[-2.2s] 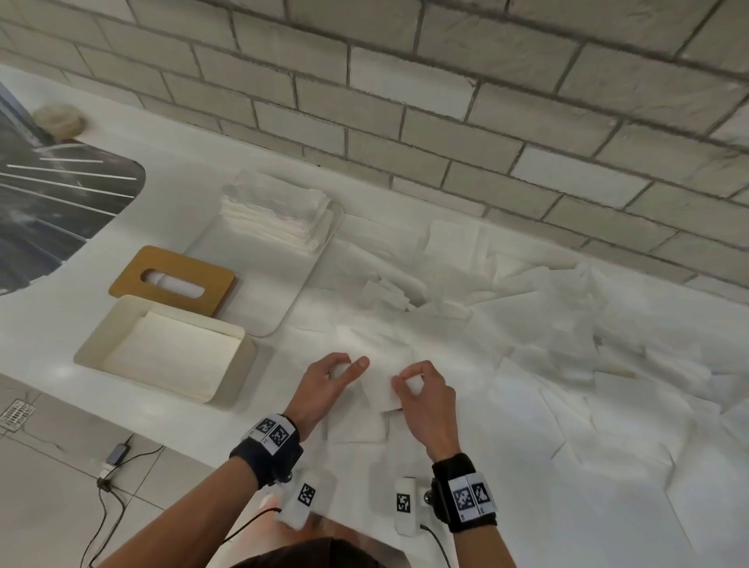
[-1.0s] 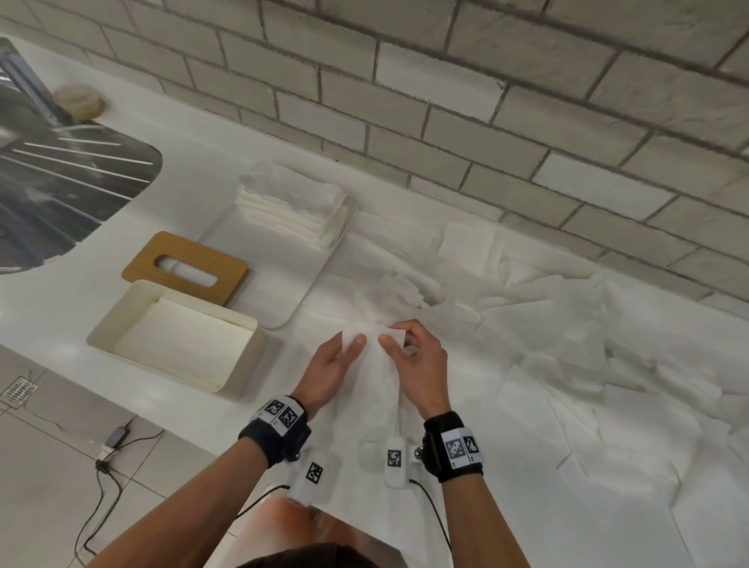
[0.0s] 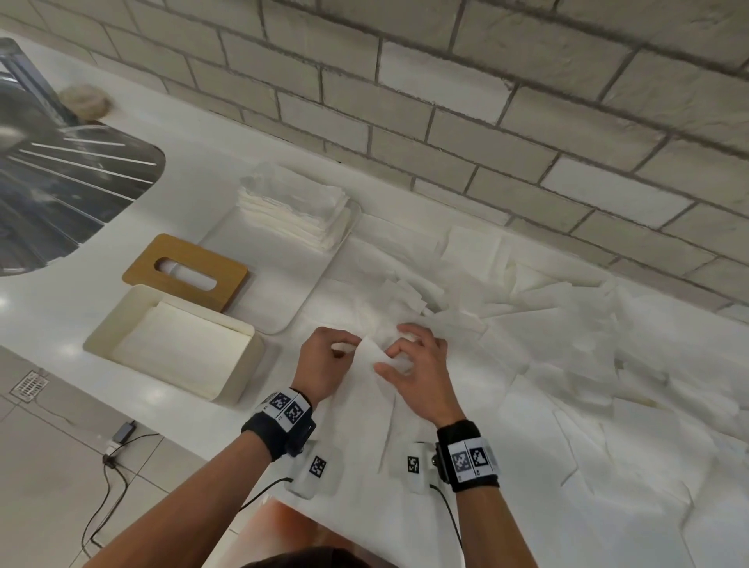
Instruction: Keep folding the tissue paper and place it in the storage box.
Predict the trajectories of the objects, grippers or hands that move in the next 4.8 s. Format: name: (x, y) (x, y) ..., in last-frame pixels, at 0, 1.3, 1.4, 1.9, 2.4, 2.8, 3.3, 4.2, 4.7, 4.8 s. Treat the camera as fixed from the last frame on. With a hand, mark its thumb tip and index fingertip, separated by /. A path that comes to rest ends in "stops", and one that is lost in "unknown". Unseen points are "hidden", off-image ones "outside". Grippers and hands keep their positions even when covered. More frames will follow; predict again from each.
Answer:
white tissue sheet: (370, 381) (148, 285) (98, 268) (164, 325) (166, 343) hidden hidden hidden hidden hidden
white tissue sheet: (351, 398) (145, 299) (79, 278) (12, 220) (61, 250) (99, 272) (159, 302) (211, 346) (185, 338) (185, 338)
left hand: (353, 351)/(362, 347) (113, 259)/(109, 252) (38, 229)/(38, 226) outside outside outside/(18, 214) (79, 256)/(49, 211) (135, 331)/(144, 335) (219, 358)/(207, 358) (259, 379)/(251, 380)
right hand: (375, 369)/(385, 362) (174, 274)/(174, 265) (116, 263)/(116, 247) (201, 353)/(183, 341) (203, 360)/(199, 349) (55, 287)/(100, 266) (154, 337)/(196, 309) (210, 354)/(216, 349) (359, 389)/(377, 375) (387, 392)/(410, 365)

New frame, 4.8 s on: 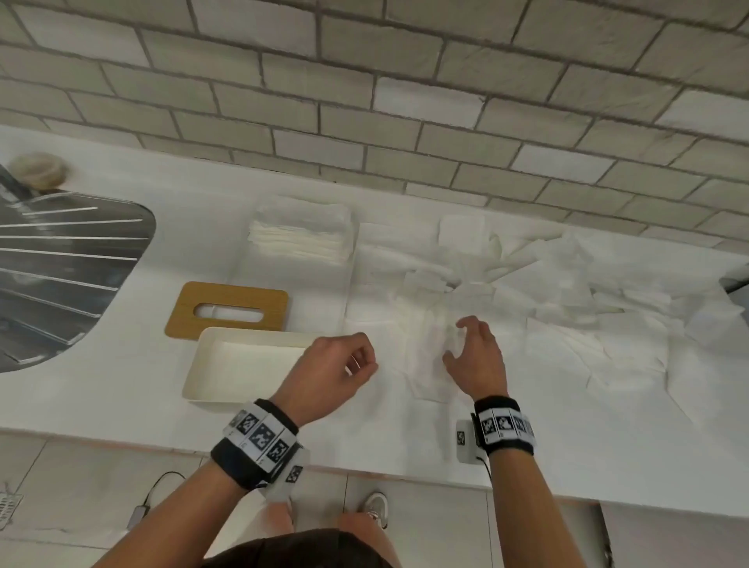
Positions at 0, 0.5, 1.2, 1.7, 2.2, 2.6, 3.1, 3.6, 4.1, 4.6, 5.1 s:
white tissue sheet: (431, 345) (462, 334) (469, 345) (462, 334) (273, 326) (263, 369) (253, 372) (253, 372) (253, 372) (253, 372) hidden
white tissue sheet: hidden hidden hidden hidden hidden hidden hidden (473, 366) (532, 358) (316, 347) (242, 366)
white tissue sheet: hidden hidden hidden hidden hidden hidden (455, 319) (464, 312) (464, 308) (290, 288) (138, 293)
left hand: (374, 367)/(371, 368) (462, 347)/(435, 330) (434, 333)/(440, 347) (461, 325)/(457, 318) (221, 304)/(198, 292) (222, 372)/(225, 352) (340, 376)/(343, 375) (445, 325)/(441, 312) (456, 314)/(442, 312) (294, 281)/(272, 267) (152, 275)/(140, 265)
right hand: (449, 357)/(460, 330) (492, 308)/(490, 308) (466, 378)/(459, 368) (458, 354)/(471, 292) (322, 340)/(349, 294) (301, 375)/(292, 362) (432, 357)/(453, 353) (457, 367)/(471, 347) (533, 356)/(546, 340) (315, 348)/(297, 332) (275, 372)/(271, 359)

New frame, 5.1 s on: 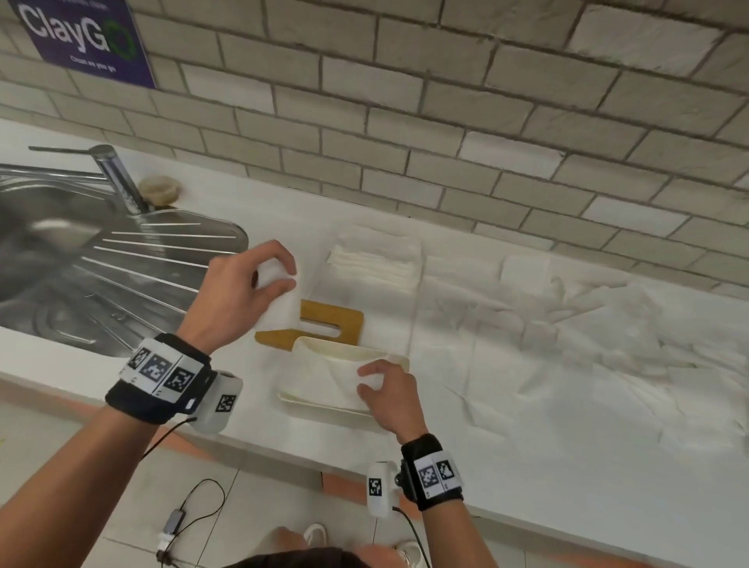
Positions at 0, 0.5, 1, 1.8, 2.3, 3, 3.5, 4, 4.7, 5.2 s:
white tissue sheet: (279, 299) (341, 332) (349, 379) (364, 383) (364, 383) (364, 383) (364, 383) (364, 383) hidden hidden
white tissue sheet: hidden hidden (493, 365) (493, 365) (525, 396) (571, 376) (597, 382) (445, 360) (364, 380) (414, 390)
left hand: (294, 284)/(289, 275) (358, 333)/(366, 330) (321, 373)/(326, 358) (477, 377)/(476, 374) (529, 384)/(492, 364) (521, 316)/(540, 309) (571, 324)/(558, 337) (412, 322)/(411, 289) (317, 379)/(323, 341) (481, 429)/(500, 407)
right hand: (362, 385)/(358, 372) (376, 340)/(407, 292) (388, 377)/(394, 355) (506, 374)/(515, 379) (538, 419)/(541, 400) (592, 437)/(588, 403) (612, 412)/(616, 351) (472, 394)/(507, 365) (409, 371)/(421, 359) (549, 448)/(576, 456)

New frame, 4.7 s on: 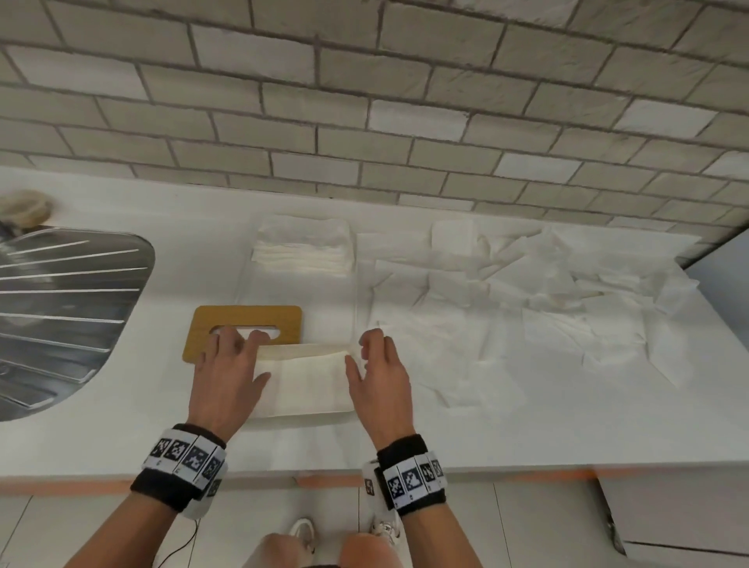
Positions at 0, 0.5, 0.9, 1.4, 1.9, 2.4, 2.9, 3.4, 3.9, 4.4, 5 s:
white tissue sheet: (304, 382) (355, 382) (355, 382) (355, 382) hidden hidden hidden hidden hidden hidden hidden
white tissue sheet: hidden (512, 376) (530, 347) (470, 316) (277, 367) (257, 409) hidden hidden hidden hidden hidden
white tissue sheet: hidden (451, 330) (468, 330) (363, 312) (129, 322) (227, 319) (292, 382) (271, 376) stops
white tissue sheet: hidden hidden hidden hidden hidden hidden hidden (430, 320) (430, 320) (434, 317) (454, 297)
left hand: (260, 388)/(258, 348) (433, 395)/(447, 370) (451, 343)/(448, 353) (356, 290)/(356, 281) (119, 300)/(105, 291) (237, 318)/(226, 296) (256, 385)/(245, 352) (379, 375)/(378, 362) (409, 310)/(393, 281) (411, 306)/(410, 299) (416, 287)/(423, 282)
right hand: (354, 358)/(362, 344) (495, 395)/(519, 396) (558, 349)/(563, 349) (480, 317)/(493, 268) (323, 368)/(330, 334) (259, 362)/(297, 306) (330, 380)/(343, 359) (486, 371)/(494, 375) (453, 336)/(442, 297) (442, 322)/(429, 305) (467, 308)/(470, 306)

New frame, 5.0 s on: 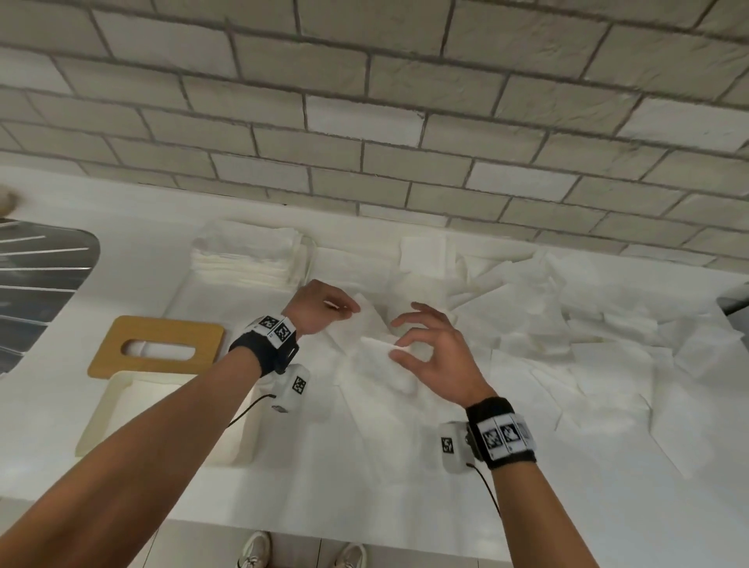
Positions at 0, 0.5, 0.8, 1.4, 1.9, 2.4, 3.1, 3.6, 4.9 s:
white tissue sheet: (369, 340) (367, 350) (275, 344) (65, 441) (113, 435) (113, 435) (113, 435) hidden hidden
white tissue sheet: hidden hidden hidden hidden (315, 356) (349, 323) (338, 326) (174, 394) hidden
white tissue sheet: hidden hidden hidden hidden (401, 328) (418, 308) (417, 324) (228, 344) (161, 435)
left hand: (347, 317)/(356, 313) (375, 313)/(369, 306) (302, 308)/(298, 303) (100, 390)/(75, 377) (185, 396)/(179, 386) (329, 342)/(329, 318) (327, 313)/(316, 301) (142, 389)/(116, 395) (193, 423)/(197, 405)
right hand: (392, 352)/(397, 350) (390, 322)/(393, 319) (318, 342)/(322, 331) (204, 408)/(223, 390) (371, 354)/(382, 356) (398, 337)/(418, 304) (426, 303)/(433, 318) (260, 324)/(247, 274) (324, 398)/(322, 371)

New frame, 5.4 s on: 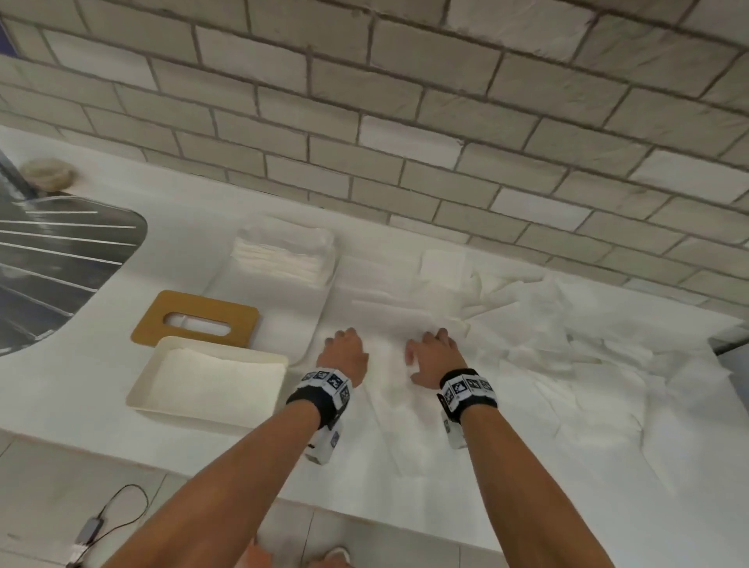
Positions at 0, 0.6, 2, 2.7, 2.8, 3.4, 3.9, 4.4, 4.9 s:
white tissue sheet: (392, 375) (395, 383) (234, 383) (202, 383) (202, 383) (202, 383) (202, 383) (202, 383) hidden
white tissue sheet: hidden hidden hidden (414, 372) (417, 364) (440, 361) (448, 392) (449, 374) (143, 356)
white tissue sheet: hidden hidden hidden hidden (386, 403) (386, 403) (388, 408) (399, 317) (138, 261)
left hand: (365, 353)/(352, 338) (367, 349)/(365, 344) (146, 353)/(144, 336) (272, 375)/(271, 372) (304, 376)/(305, 368) (383, 399)/(384, 364) (378, 413)/(378, 385) (380, 316)/(367, 310) (59, 226)/(58, 213)
right hand: (416, 378)/(410, 362) (416, 386)/(425, 359) (229, 385)/(237, 359) (372, 364)/(390, 354) (376, 386)/(410, 360) (439, 341)/(444, 337) (452, 374)/(459, 365) (452, 355)/(461, 332) (183, 328)/(209, 296)

